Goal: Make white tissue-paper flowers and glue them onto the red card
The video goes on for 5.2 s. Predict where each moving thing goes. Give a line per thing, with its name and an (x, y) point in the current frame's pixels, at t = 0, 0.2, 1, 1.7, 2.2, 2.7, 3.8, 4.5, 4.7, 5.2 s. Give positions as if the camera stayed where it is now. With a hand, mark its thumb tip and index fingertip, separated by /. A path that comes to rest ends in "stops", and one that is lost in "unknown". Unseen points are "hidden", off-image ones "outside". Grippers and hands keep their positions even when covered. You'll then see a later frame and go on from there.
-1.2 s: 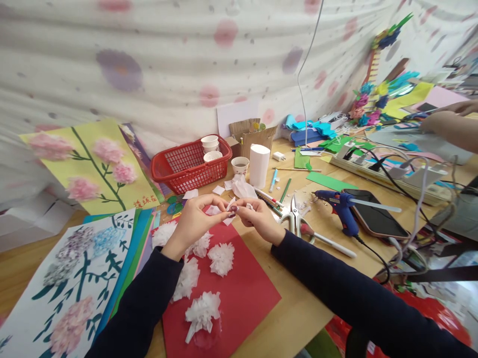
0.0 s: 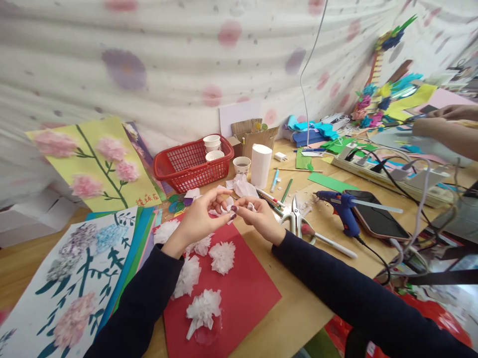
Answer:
small stack of white tissue squares: (230, 204) (232, 202) (230, 203) (242, 202) (233, 204) (237, 203) (247, 210) (231, 204) (238, 204) (245, 203)
left hand: (233, 212)/(232, 194) (228, 207)/(228, 190) (225, 204)/(229, 206) (213, 195)/(209, 198) (219, 198)/(218, 199) (207, 203)/(210, 197) (229, 205)/(230, 205) (234, 209)/(229, 202) (221, 198)/(220, 198) (212, 199)/(213, 198)
right hand: (232, 206)/(234, 211) (234, 203)/(235, 207) (233, 204)/(232, 207) (239, 203)/(241, 207) (229, 203)/(241, 213) (234, 206)/(243, 213) (241, 193)/(234, 212) (233, 204)/(232, 209) (233, 205)/(233, 209) (240, 205)/(244, 207)

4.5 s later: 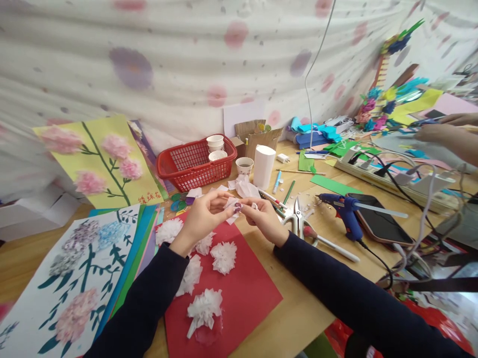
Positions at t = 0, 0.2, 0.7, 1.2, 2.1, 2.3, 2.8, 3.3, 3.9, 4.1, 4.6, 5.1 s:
small stack of white tissue squares: (234, 204) (240, 204) (247, 204) (260, 197) (239, 199) (235, 198) (235, 205) (235, 201) (236, 200) (236, 198) (234, 198) (228, 195)
left hand: (237, 209)/(232, 202) (224, 198)/(223, 198) (215, 199)/(216, 198) (215, 193)/(216, 193) (234, 200)/(235, 201) (229, 197)/(225, 200) (237, 211)/(229, 211) (235, 206)/(226, 202) (233, 203)/(230, 198) (231, 204)/(228, 195) (234, 201)/(229, 193) (229, 200)/(222, 187)
right hand: (236, 204)/(234, 209) (236, 205)/(236, 209) (242, 206)/(246, 208) (260, 182)/(251, 189) (251, 188)/(241, 195) (242, 197)/(243, 196) (235, 204)/(235, 207) (238, 201)/(239, 203) (237, 200)/(237, 201) (240, 197)/(239, 200) (237, 200)/(239, 203) (248, 199)/(254, 196)

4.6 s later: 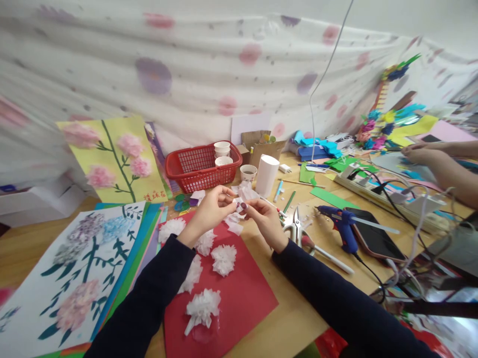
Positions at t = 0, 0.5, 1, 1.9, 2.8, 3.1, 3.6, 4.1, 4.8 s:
left hand: (238, 206)/(234, 197) (234, 204)/(228, 191) (241, 209)/(232, 198) (238, 202)/(241, 207) (230, 197)/(230, 199) (240, 207)/(239, 207) (224, 202)/(221, 203) (237, 203)/(245, 204) (238, 206)/(242, 206)
right hand: (242, 205)/(243, 208) (251, 205)/(257, 203) (239, 211)/(242, 215) (243, 206)/(235, 210) (247, 207)/(240, 210) (243, 206)/(240, 216) (246, 207)/(251, 213) (244, 207)/(241, 210) (242, 210)/(238, 212)

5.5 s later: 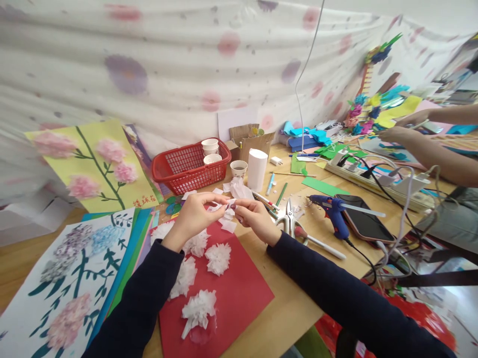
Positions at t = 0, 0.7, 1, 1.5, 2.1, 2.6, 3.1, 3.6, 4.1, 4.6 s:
small stack of white tissue squares: (231, 203) (229, 201) (230, 202) (234, 202) (230, 204) (231, 206) (242, 204) (239, 209) (231, 205) (229, 200)
left hand: (224, 206)/(228, 205) (221, 197)/(222, 197) (213, 196)/(211, 198) (230, 203)/(235, 203) (224, 202)/(230, 203) (212, 197)/(215, 201) (203, 196)/(203, 190) (238, 211)/(234, 206) (233, 211)/(228, 200) (227, 206)/(223, 202)
right hand: (232, 207)/(228, 211) (231, 208)/(229, 213) (233, 207)/(232, 211) (233, 200)/(237, 212) (230, 205)/(228, 209) (233, 209)/(233, 216) (238, 195)/(237, 204) (250, 188)/(238, 192) (230, 205)/(233, 209) (235, 201)/(231, 200)

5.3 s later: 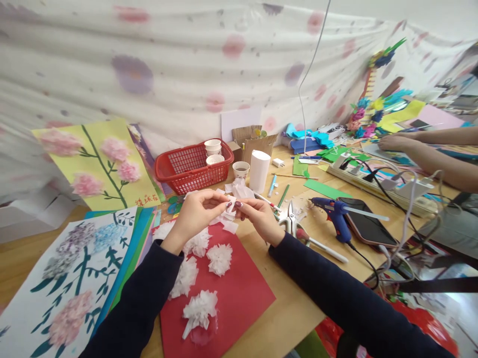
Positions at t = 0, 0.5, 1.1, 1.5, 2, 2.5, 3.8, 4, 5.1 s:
small stack of white tissue squares: (232, 202) (234, 203) (224, 197) (227, 201) (229, 203) (230, 204) (235, 205) (235, 205) (244, 202)
left hand: (230, 203)/(229, 202) (225, 200)/(226, 198) (231, 194)/(221, 205) (233, 198)/(219, 214) (234, 200)/(228, 210) (234, 211)/(226, 212) (241, 206)/(232, 212) (236, 199)/(230, 208) (219, 197)/(211, 199)
right hand: (236, 202)/(231, 208) (240, 200)/(238, 202) (239, 199)/(249, 205) (239, 193)/(250, 210) (232, 208)/(239, 209) (237, 201)/(236, 216) (235, 210)/(234, 219) (236, 210)/(238, 218) (249, 202)/(257, 208)

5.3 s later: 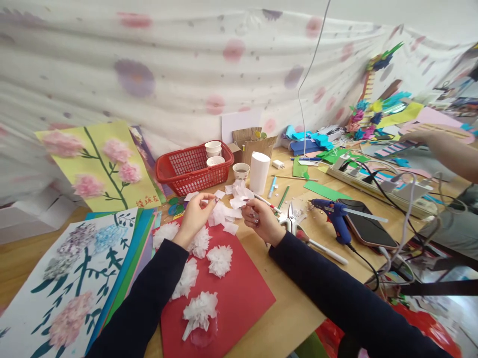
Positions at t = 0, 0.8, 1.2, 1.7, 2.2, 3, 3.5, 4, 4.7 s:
single white tissue square: hidden hidden hidden hidden hidden hidden (216, 196) (199, 203) (199, 203)
left hand: (219, 200)/(215, 199) (233, 204)/(232, 205) (230, 201)/(230, 203) (227, 201)/(227, 203) (215, 195)/(215, 197) (229, 201)/(229, 201) (213, 195)/(210, 196) (228, 212)/(238, 206) (236, 211)/(238, 207)
right hand: (245, 202)/(250, 207) (239, 203)/(241, 213) (239, 203)/(242, 213) (240, 204)/(241, 212) (242, 203)/(250, 212) (240, 202)/(243, 211) (243, 204)/(248, 213) (237, 213)/(237, 222) (238, 207)/(240, 224)

